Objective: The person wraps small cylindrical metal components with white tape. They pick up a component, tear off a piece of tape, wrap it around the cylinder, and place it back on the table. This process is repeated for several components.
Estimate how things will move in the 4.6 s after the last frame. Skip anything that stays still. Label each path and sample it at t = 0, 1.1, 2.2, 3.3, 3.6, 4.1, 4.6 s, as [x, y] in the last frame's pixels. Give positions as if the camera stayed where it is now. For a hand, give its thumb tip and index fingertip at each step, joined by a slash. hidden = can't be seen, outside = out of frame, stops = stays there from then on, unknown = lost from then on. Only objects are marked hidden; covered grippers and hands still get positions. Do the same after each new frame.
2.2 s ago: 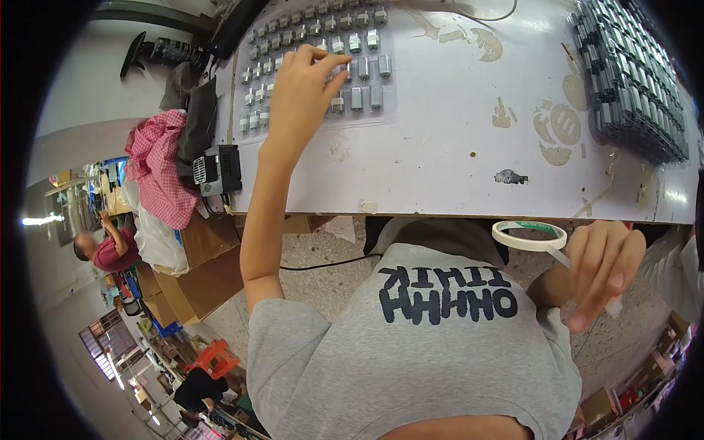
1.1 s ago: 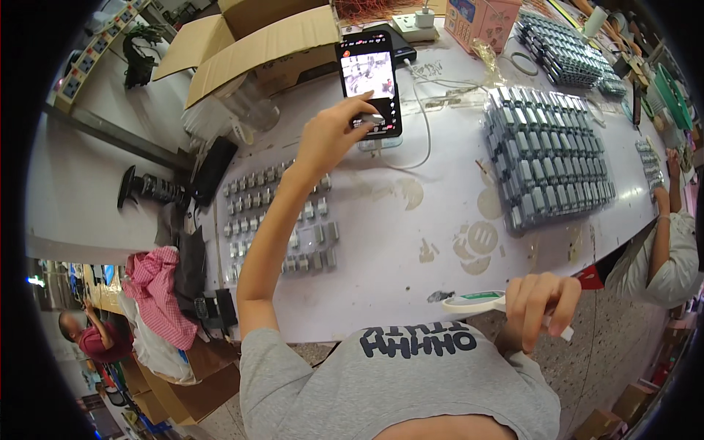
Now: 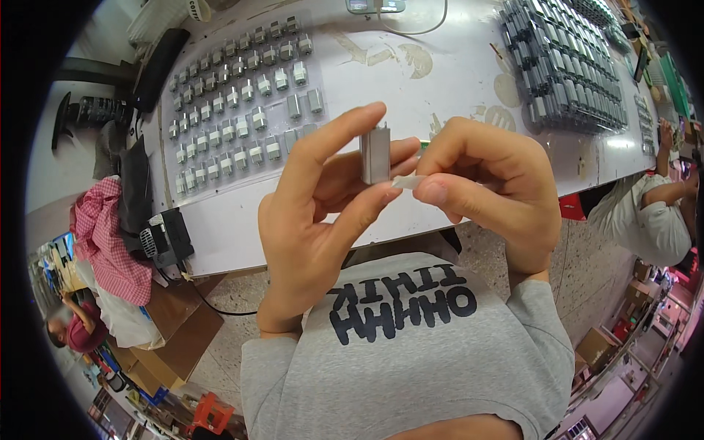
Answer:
roll of white tape: [425, 147] [419, 142] hidden [468, 212] [470, 210] [473, 208] [477, 197]
small silver metal motor: [376, 155] hidden [453, 185] [418, 180] [425, 179] [435, 164] [424, 163]
left hand: [403, 186]/[361, 108] [411, 214]/[423, 159] [452, 212]/[430, 122] [419, 197]/[431, 138] [440, 201]/[436, 127] [428, 200]/[445, 126] [428, 191]/[432, 131]
right hand: [429, 189]/[428, 190] [419, 193]/[451, 187] [472, 188]/[431, 146] [468, 184]/[452, 202] [467, 181]/[439, 206] [443, 172]/[448, 181] [448, 200]/[444, 174]

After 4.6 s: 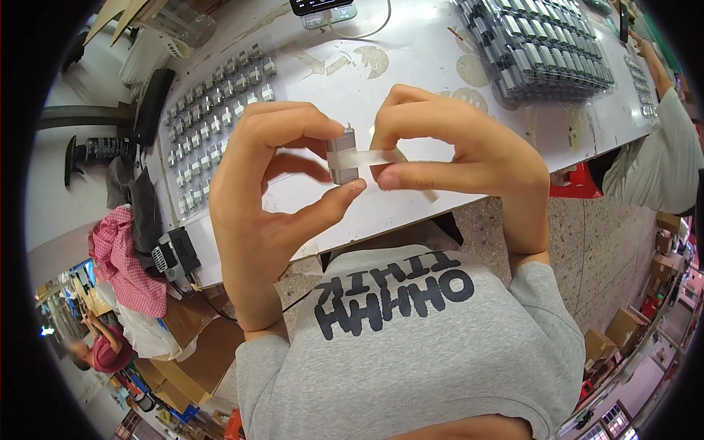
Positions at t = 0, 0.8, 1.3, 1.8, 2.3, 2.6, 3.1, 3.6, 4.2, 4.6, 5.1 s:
roll of white tape: [418, 180] [456, 177] [427, 186] [431, 192] [450, 185] [450, 191] [439, 193] [422, 181] [412, 172] [417, 181] [402, 189]
small silver metal motor: [342, 156] [335, 161] [359, 194] [362, 134] [356, 160] [355, 164] [345, 172] [353, 146] [349, 109] [355, 134] [356, 146]
left hand: [357, 182]/[330, 126] [346, 176]/[330, 137] [393, 227]/[326, 154] [371, 182]/[322, 95] [381, 189]/[354, 125] [384, 207]/[343, 117] [367, 212]/[335, 119] [347, 157]/[325, 92] [338, 137]/[332, 78] [352, 156]/[333, 95] [368, 167]/[340, 111]
right hand: [385, 188]/[381, 163] [380, 165]/[388, 161] [369, 191]/[373, 186] [369, 145]/[369, 163] [384, 166]/[391, 167] [390, 170]/[395, 167] [388, 175]/[393, 172] [379, 157]/[373, 146] [378, 136]/[375, 123] [385, 146]/[392, 148] [386, 168]/[400, 159]

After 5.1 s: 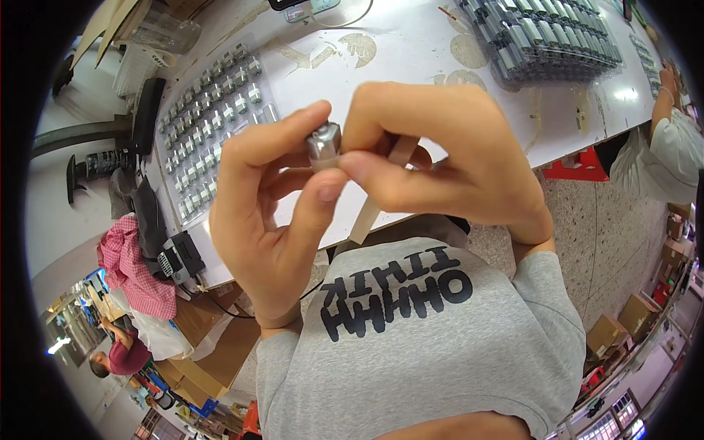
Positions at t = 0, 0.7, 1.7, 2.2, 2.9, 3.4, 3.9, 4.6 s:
roll of white tape: [382, 191] [336, 197] [418, 168] [403, 142] [324, 201] [327, 201] [348, 222] [481, 121]
small silver metal motor: [324, 148] [307, 161] [221, 152] [239, 136] stops
left hand: [340, 170]/[305, 111] [295, 151]/[320, 147] [227, 156]/[217, 149] [244, 150]/[240, 139] [352, 199]/[333, 162] [322, 200]/[316, 175] [297, 187]/[286, 183] [95, 257]/[92, 243]
right hand: [363, 168]/[377, 158] [342, 264]/[354, 257] [439, 111]/[435, 122] [423, 87]/[416, 99] [351, 178]/[299, 135] [360, 188]/[305, 116] [355, 207]/[360, 213] [506, 154]/[507, 142]

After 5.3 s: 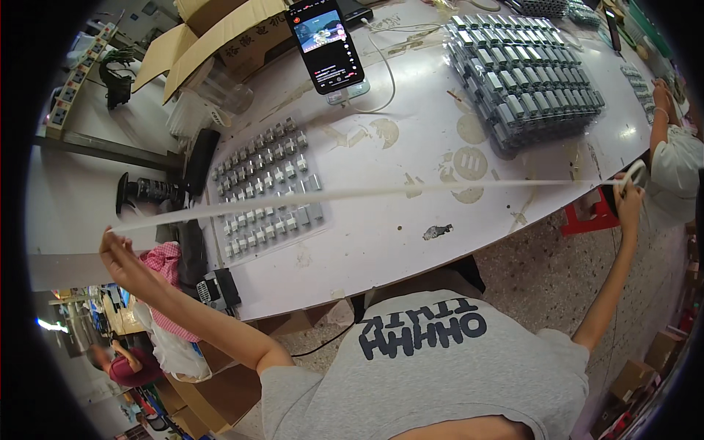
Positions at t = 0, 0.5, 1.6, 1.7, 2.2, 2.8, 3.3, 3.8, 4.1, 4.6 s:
roll of white tape: [634, 179] [609, 147] [585, 153] stops
small silver metal motor: [303, 216] [303, 216] [303, 216] [303, 216] [303, 216] [303, 216] [303, 216] [306, 216] [315, 213] [338, 224]
left hand: [108, 239]/[109, 229] [119, 253]/[117, 242] [291, 246]/[268, 229] [292, 252]/[260, 220] [304, 244]/[291, 238] [311, 241]/[302, 239] [269, 229]/[264, 229] [316, 223]/[304, 209] [320, 220]/[306, 201] [354, 242]/[326, 202]
right hand: [619, 186]/[623, 181] [607, 162]/[608, 154] [304, 253]/[306, 253] [309, 248]/[309, 246] [316, 246]/[319, 237] [324, 241]/[330, 234] [355, 229]/[361, 227] [359, 220]/[363, 219] [363, 215]/[364, 213] [348, 232]/[357, 229]

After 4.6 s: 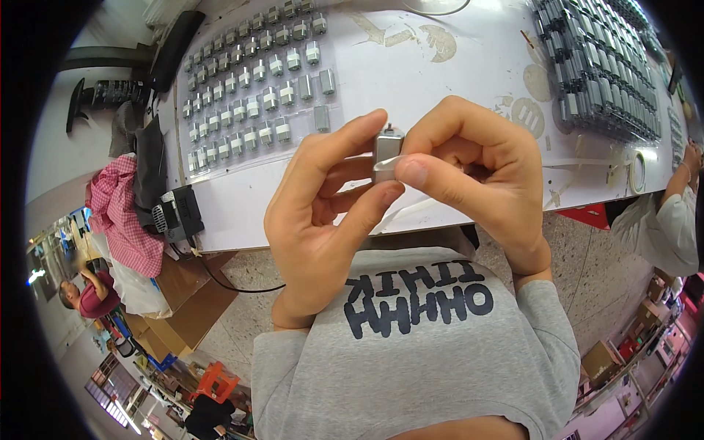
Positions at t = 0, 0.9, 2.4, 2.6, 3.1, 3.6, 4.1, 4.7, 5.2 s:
small silver metal motor: [387, 157] [391, 187] [414, 160] [420, 157] [427, 149] [444, 156] [479, 163] [469, 206] [495, 176]
left hand: [398, 188]/[370, 114] [406, 212]/[371, 145] [404, 184]/[377, 101] [408, 181]/[377, 96] [422, 178]/[387, 96] [411, 188]/[390, 94] [442, 197]/[455, 112] [452, 230]/[448, 140] [491, 218]/[467, 106]
right hand: [405, 176]/[416, 172] [401, 214]/[425, 204] [405, 181]/[411, 149] [417, 173]/[418, 142] [437, 152]/[440, 155] [426, 166]/[446, 162] [430, 200]/[454, 154] [482, 219]/[498, 205] [498, 190]/[477, 186]

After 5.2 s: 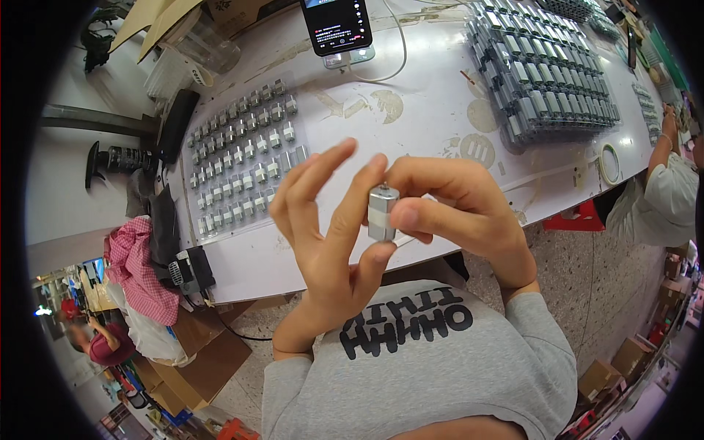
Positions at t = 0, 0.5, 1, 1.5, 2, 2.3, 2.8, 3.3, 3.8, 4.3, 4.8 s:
small silver metal motor: [382, 213] [384, 227] [364, 222] [363, 240] [357, 242] [366, 264] [386, 210] [354, 224] [355, 237] [353, 245] [349, 205]
left hand: [410, 243]/[377, 168] [393, 242]/[376, 196] [385, 239]/[353, 192] [386, 256]/[344, 208] [387, 260]/[339, 214] [399, 283]/[349, 233] [391, 239]/[363, 186] [374, 240]/[339, 197] [388, 256]/[335, 213] [394, 278]/[320, 217] [346, 236]/[328, 167]
right hand: [393, 222]/[392, 222] [382, 228]/[401, 222] [396, 216]/[411, 217] [386, 229]/[401, 227] [386, 231]/[405, 226] [376, 247]/[369, 241] [385, 209]/[393, 208] [403, 213]/[406, 216] [397, 235]/[407, 229] [384, 240]/[395, 234] [377, 217]/[378, 207]

